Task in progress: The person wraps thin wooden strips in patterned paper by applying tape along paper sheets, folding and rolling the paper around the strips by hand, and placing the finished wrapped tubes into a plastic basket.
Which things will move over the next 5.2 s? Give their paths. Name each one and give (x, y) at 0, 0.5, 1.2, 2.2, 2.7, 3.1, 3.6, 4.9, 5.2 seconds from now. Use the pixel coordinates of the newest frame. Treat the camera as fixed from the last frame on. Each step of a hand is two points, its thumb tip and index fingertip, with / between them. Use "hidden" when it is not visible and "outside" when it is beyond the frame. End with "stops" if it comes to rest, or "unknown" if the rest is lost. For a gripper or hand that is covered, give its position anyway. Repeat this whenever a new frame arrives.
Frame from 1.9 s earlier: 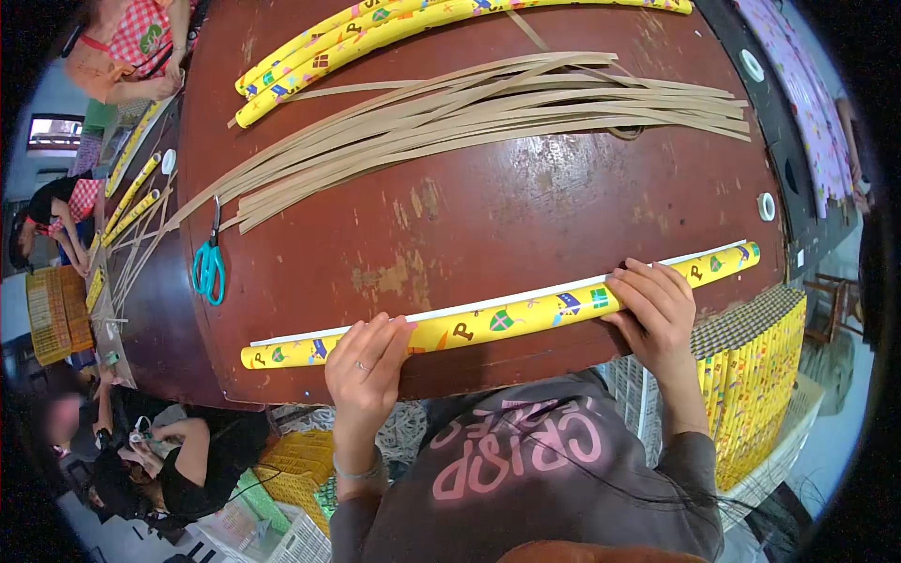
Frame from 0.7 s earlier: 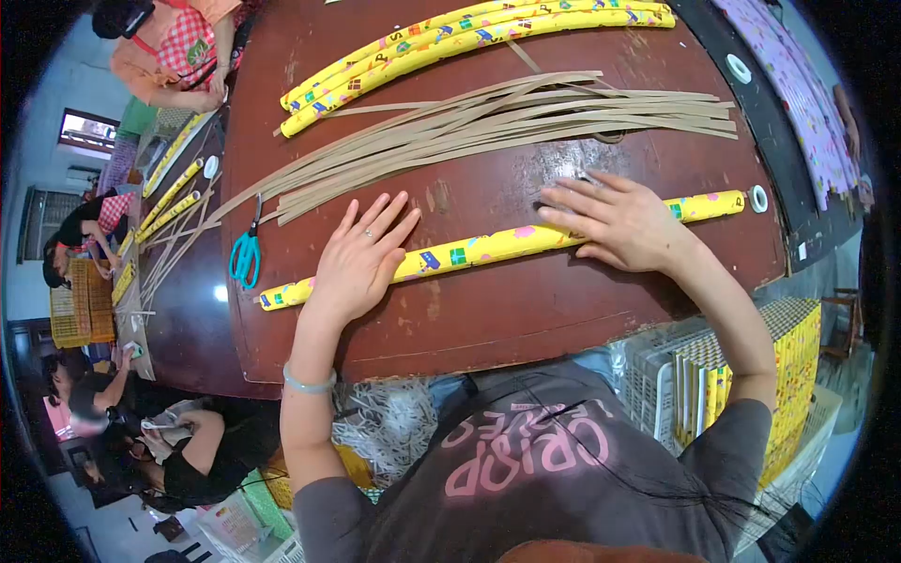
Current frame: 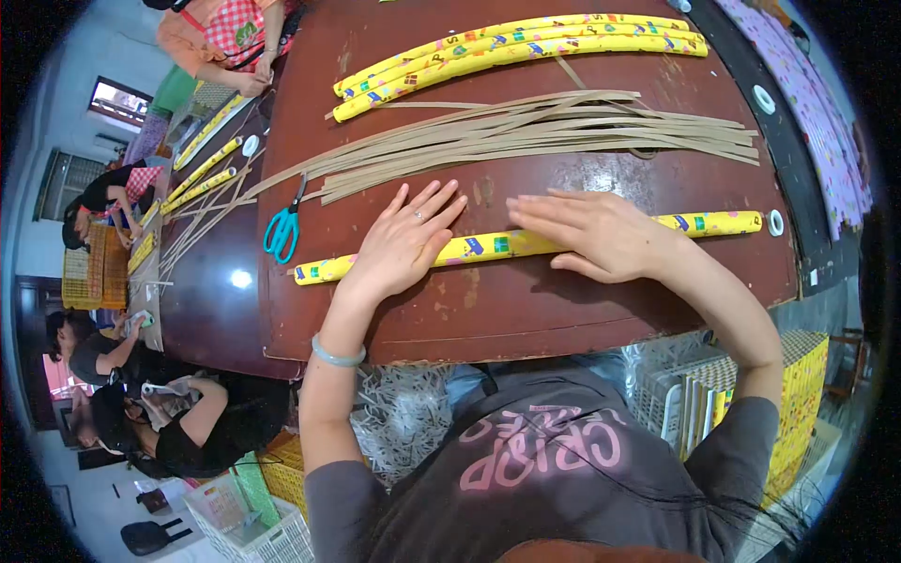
yellow patterned paper tube: (521, 243) (521, 241) (506, 240) (592, 226) (588, 234) (590, 233) (580, 229) (544, 226) (535, 169)
left hand: (447, 232)/(461, 198) (535, 283)/(519, 212) (400, 307)/(366, 261) (449, 263)/(458, 221) (450, 261)/(456, 221) (448, 262)/(455, 220) (442, 262)/(456, 216) (453, 265)/(456, 216) (442, 219)/(444, 183)
right hand: (555, 273)/(516, 226) (545, 259)/(519, 211) (550, 256)/(515, 213) (538, 261)/(515, 216) (672, 258)/(672, 208) (747, 260)/(759, 216) (717, 247)/(724, 201) (494, 351)/(458, 313) unknown

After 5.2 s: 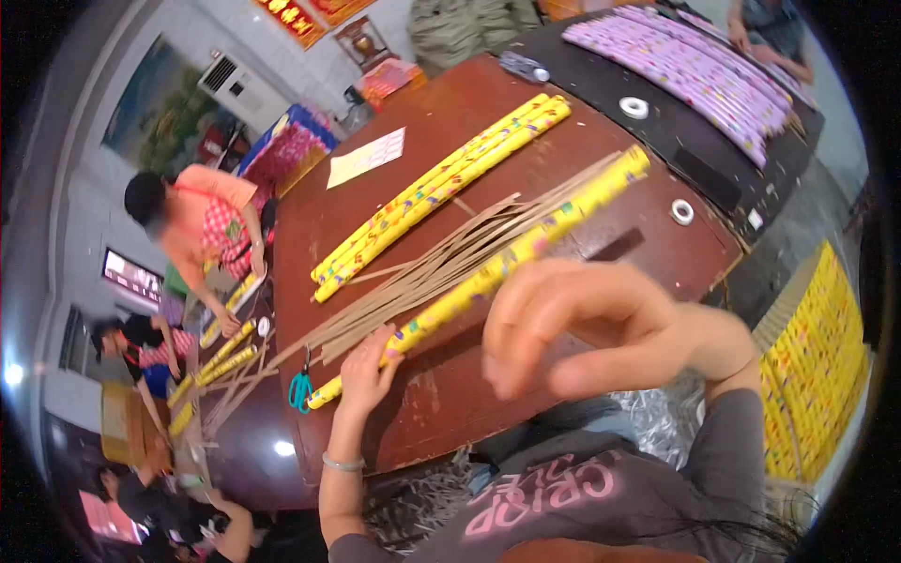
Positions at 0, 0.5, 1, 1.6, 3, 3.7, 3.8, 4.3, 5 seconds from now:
yellow patterned paper tube: (472, 290) (465, 172) (443, 206) stops
yellow patterned paper tube: hidden hidden hidden hidden (794, 412) (834, 260) (828, 269) (582, 340) (529, 359)
left hand: (397, 352)/(390, 328) (418, 233)/(411, 211) (419, 237)/(411, 211) (426, 233)/(405, 200) (410, 221)/(403, 192) (392, 305)/(383, 263) (387, 329)/(373, 284) (349, 491)/(338, 472) (424, 420)/(421, 399)

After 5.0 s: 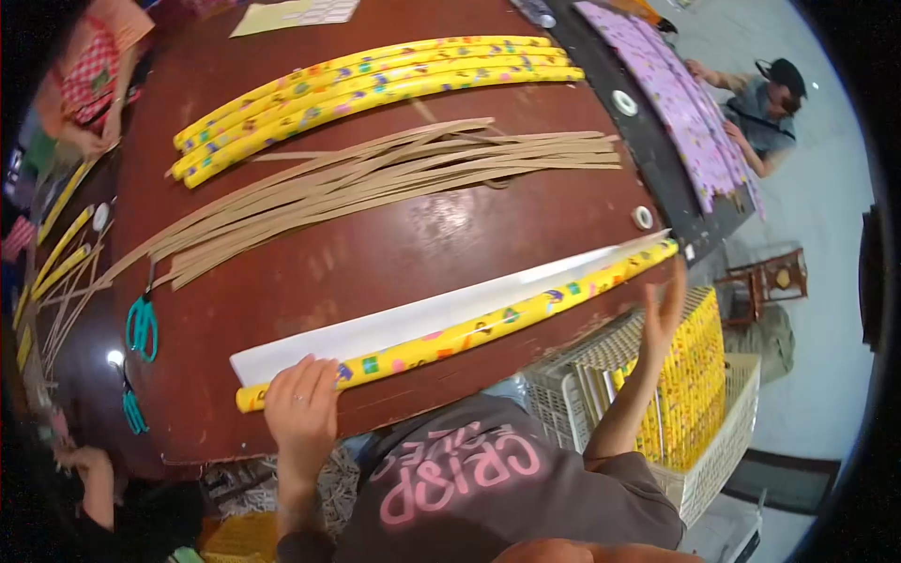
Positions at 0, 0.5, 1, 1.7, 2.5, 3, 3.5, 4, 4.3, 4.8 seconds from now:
yellow patterned paper tube: (486, 327) (512, 317) (505, 328) (421, 358) (410, 360) (400, 365) (391, 366) (368, 371) (351, 372) (338, 371)
white tape roll: (642, 218) (642, 218) (642, 218) (452, 309) (343, 352) (356, 350) (355, 345) (287, 357) (273, 356) (274, 354)
left hand: (332, 390)/(332, 363) (327, 396)/(323, 368) (328, 402)/(325, 376) (338, 402)/(322, 377) (347, 399)/(343, 368) (337, 398)/(347, 368) (330, 402)/(299, 375) (302, 408)/(266, 387) (305, 411)/(269, 386) (308, 414)/(270, 386)
right hand: (647, 289)/(663, 262) (596, 293)/(593, 271) (657, 229)/(660, 216) (483, 309)/(470, 289) (362, 369)/(343, 344) (363, 367)/(357, 352) (342, 347)/(344, 345) (269, 356)/(276, 353) (245, 355)/(255, 354) (242, 356)/(256, 353)

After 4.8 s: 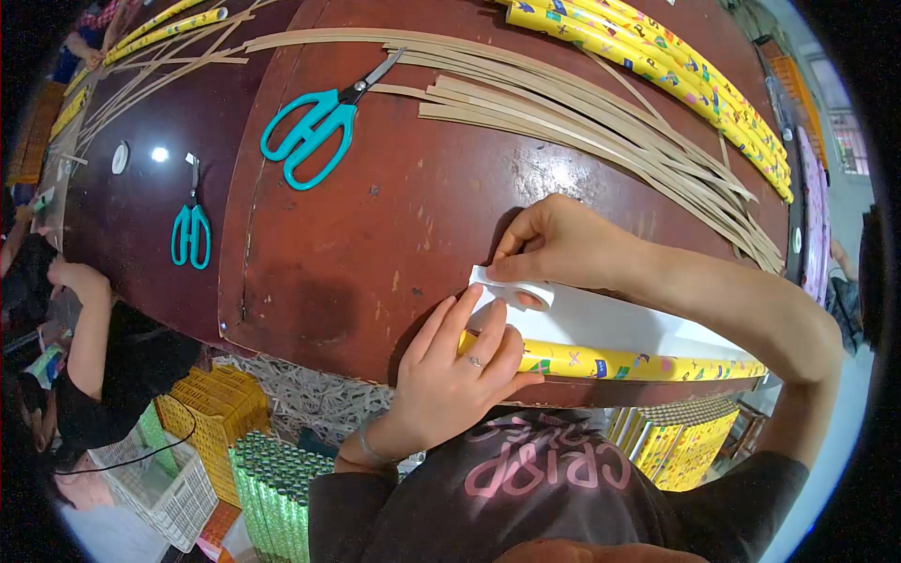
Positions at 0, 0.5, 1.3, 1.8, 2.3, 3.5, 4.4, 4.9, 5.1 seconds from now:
yellow patterned paper tube: (633, 366) (631, 364) (642, 370) (639, 371) (644, 367) (658, 367) stops
white tape roll: (527, 293) (527, 292) (523, 292) (521, 288) (576, 299) (728, 254) (496, 9) outside outside
left hand: (530, 382)/(510, 334) (529, 381)/(511, 335) (532, 354)/(515, 331) (529, 345)/(510, 334) (526, 344)/(509, 333) (528, 356)/(543, 307) (538, 356)/(546, 311) stops
right hand: (494, 278)/(502, 279) (495, 274)/(504, 275) (500, 275)/(509, 271) (497, 272)/(510, 260) (559, 311)/(550, 260) (724, 250)/(718, 234) (461, 7)/(478, 9) (367, 5)/outside outside

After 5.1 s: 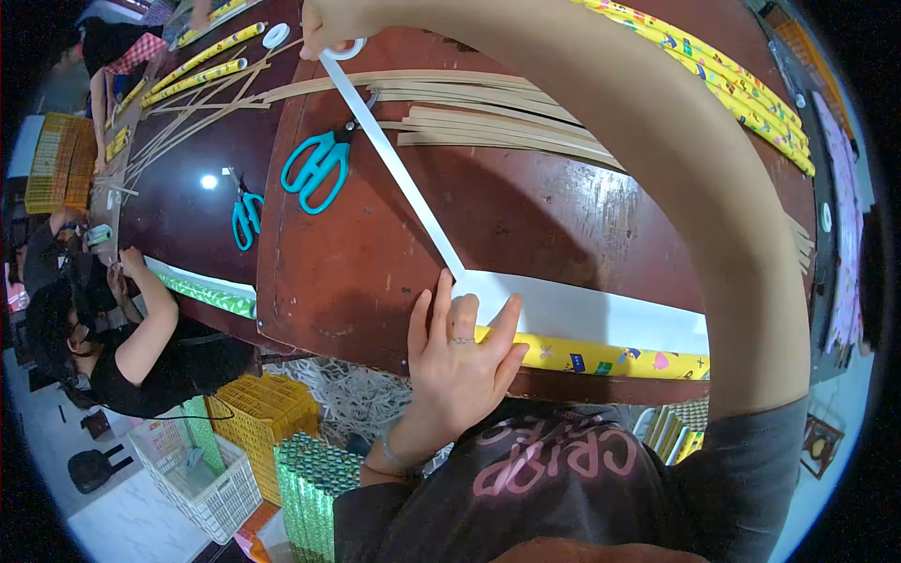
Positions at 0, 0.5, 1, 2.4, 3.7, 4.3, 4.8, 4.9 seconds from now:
white tape roll: (343, 44) outside (729, 234) (738, 320) (693, 322) (686, 320) stops
left hand: (516, 346)/(516, 304) (517, 344)/(510, 303) (516, 343)/(510, 304) (488, 323)/(469, 299) (483, 330)/(489, 275) stops
right hand: (309, 56)/(327, 44) (319, 21)/(360, 30) (759, 265)/(714, 199) (715, 342)/(710, 312) (677, 335)/(675, 316) (673, 330)/(671, 312) stops

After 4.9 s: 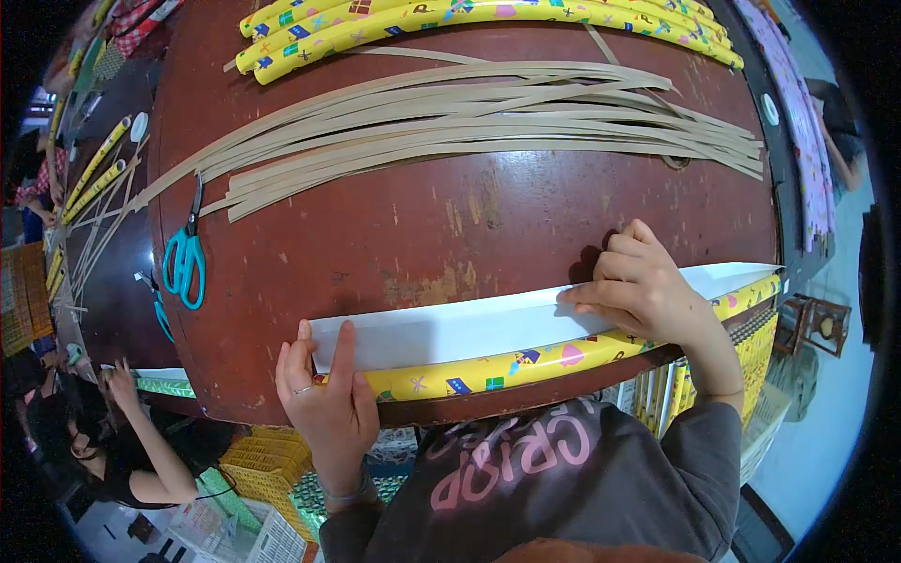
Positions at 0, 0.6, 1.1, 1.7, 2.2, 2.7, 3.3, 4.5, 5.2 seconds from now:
yellow patterned paper tube: (549, 360) (551, 360) (545, 362) (552, 363) (551, 363) (553, 363) (554, 362) (601, 350) (571, 357)
white tape roll: (594, 301) (593, 302) (590, 298) (589, 301) (589, 302) (588, 302) (589, 302) (597, 313) (678, 295)
left hand: (355, 377)/(342, 323) (355, 378)/(343, 326) (356, 375)/(342, 328) (351, 370)/(334, 320) (356, 365)/(335, 321) (401, 355)/(387, 313) (411, 364)/(403, 326) (565, 366)/(568, 319) (461, 380)/(467, 345)
right hand: (580, 313)/(570, 296) (580, 311)/(571, 296) (592, 311)/(576, 297) (585, 309)/(575, 295) (587, 308)/(576, 296) (586, 309)/(577, 297) (593, 312)/(577, 299) (589, 317)/(590, 285) (667, 307)/(668, 297)

